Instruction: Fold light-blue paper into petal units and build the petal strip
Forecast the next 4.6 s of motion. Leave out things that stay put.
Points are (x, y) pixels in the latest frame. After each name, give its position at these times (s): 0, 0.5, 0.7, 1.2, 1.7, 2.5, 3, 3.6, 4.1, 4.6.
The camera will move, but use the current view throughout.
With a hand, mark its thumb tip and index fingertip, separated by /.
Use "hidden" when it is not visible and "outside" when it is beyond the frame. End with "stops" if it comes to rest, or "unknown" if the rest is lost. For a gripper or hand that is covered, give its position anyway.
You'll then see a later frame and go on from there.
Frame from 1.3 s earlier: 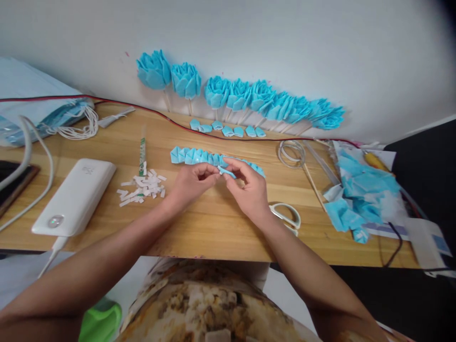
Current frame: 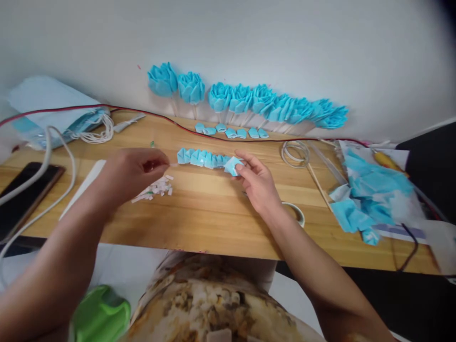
folded light-blue paper petal: (233, 166) (229, 169) (225, 170) (227, 170) (222, 165) (226, 164) (226, 166) (226, 167) (226, 166) (225, 162)
left hand: (164, 167)/(164, 170) (150, 171)/(149, 173) (185, 173)/(188, 169) (224, 170)/(218, 174) (219, 168)/(212, 170) (221, 173)/(225, 176) (220, 172)/(222, 173) (217, 172)/(221, 175) (219, 172)/(219, 176) (215, 161)/(210, 162)
right hand: (235, 165)/(234, 152) (230, 168)/(228, 156) (228, 170)/(226, 157) (232, 169)/(226, 157) (227, 172)/(226, 176) (228, 171)/(231, 177) (227, 174)/(227, 177) (227, 174)/(229, 179) (229, 172)/(231, 177) (232, 169)/(235, 175)

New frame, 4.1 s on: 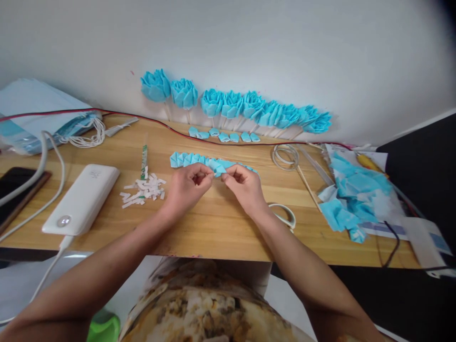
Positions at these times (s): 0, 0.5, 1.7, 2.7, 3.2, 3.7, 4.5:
left hand: (212, 175)/(212, 180) (208, 164)/(202, 165) (209, 166)/(206, 178) (205, 165)/(202, 174) (207, 165)/(200, 182) (210, 168)/(206, 177) (207, 167)/(203, 175)
right hand: (221, 175)/(224, 180) (224, 172)/(227, 178) (218, 179)/(221, 180) (220, 177)/(215, 179) (217, 179)/(222, 185) (222, 172)/(220, 179) (223, 171)/(220, 180)

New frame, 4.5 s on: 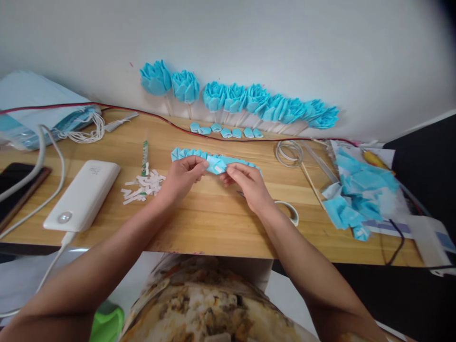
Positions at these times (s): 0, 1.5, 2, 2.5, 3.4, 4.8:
left hand: (209, 163)/(205, 172) (216, 171)/(218, 173) (215, 172)/(219, 173) (213, 171)/(217, 175) (215, 170)/(217, 174) (216, 172)/(215, 179)

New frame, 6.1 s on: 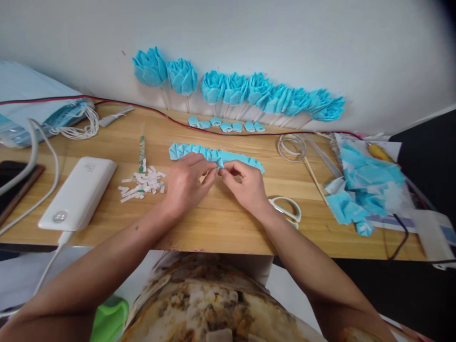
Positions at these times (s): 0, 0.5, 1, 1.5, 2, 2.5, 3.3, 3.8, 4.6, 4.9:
folded light-blue paper petal: (220, 163) (220, 164) (220, 164) (221, 162) (220, 163) (219, 164) (208, 165) (189, 177) (148, 141) (153, 143)
left hand: (213, 167)/(216, 172) (213, 167)/(216, 174) (212, 167)/(215, 174) (214, 166)/(216, 168) (212, 166)/(214, 172) (209, 163)/(209, 168) (133, 167)/(136, 175) (148, 163)/(159, 160) (141, 138)/(150, 145) (146, 139)/(153, 146)
right hand: (223, 172)/(221, 176) (222, 171)/(221, 175) (222, 173)/(221, 176) (224, 168)/(224, 174) (222, 171)/(222, 176) (224, 168)/(225, 175) (215, 175)/(214, 178) (199, 183)/(201, 189) (186, 148)/(178, 139) (173, 149)/(175, 150)

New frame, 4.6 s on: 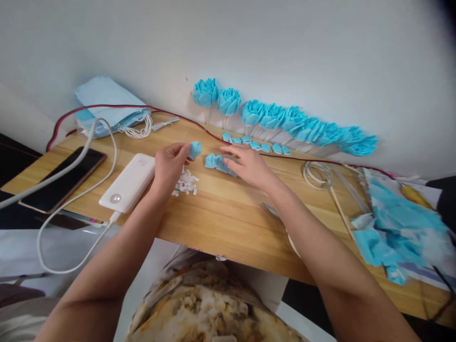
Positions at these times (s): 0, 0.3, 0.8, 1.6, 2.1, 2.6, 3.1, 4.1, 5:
folded light-blue paper petal: (195, 149) (198, 151) (221, 148) (222, 153) (222, 154) (223, 154) (219, 151) (220, 153) (227, 151)
light-blue paper petal strip: (231, 170) (235, 173) (247, 176) stops
left hand: (190, 145)/(194, 152) (194, 148)/(197, 153) (220, 143)/(222, 148) (219, 148)/(221, 152) (221, 150)/(222, 154) (222, 147)/(225, 150) (218, 149)/(217, 148) (224, 157)/(224, 148) (225, 156)/(221, 164)
right hand: (224, 159)/(217, 151) (210, 159)/(210, 159) (229, 159)/(230, 161) (227, 157)/(229, 158) (228, 157)/(229, 157) (228, 155)/(230, 156) (228, 157)/(229, 158) (228, 155)/(226, 146) (228, 157)/(224, 141)

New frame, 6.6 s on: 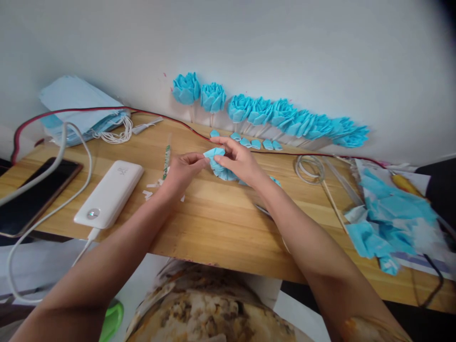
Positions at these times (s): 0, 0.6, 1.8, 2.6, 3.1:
folded light-blue paper petal: (213, 154) (213, 155) (204, 159) (204, 159) hidden
left hand: (210, 159)/(205, 167) (209, 160)/(204, 169) (193, 153)/(193, 161) (210, 152)/(220, 144) unknown
right hand: (215, 157)/(209, 141) (217, 157)/(212, 137) (228, 146)/(219, 137) (310, 220)/(294, 209) (271, 202)/(271, 177)

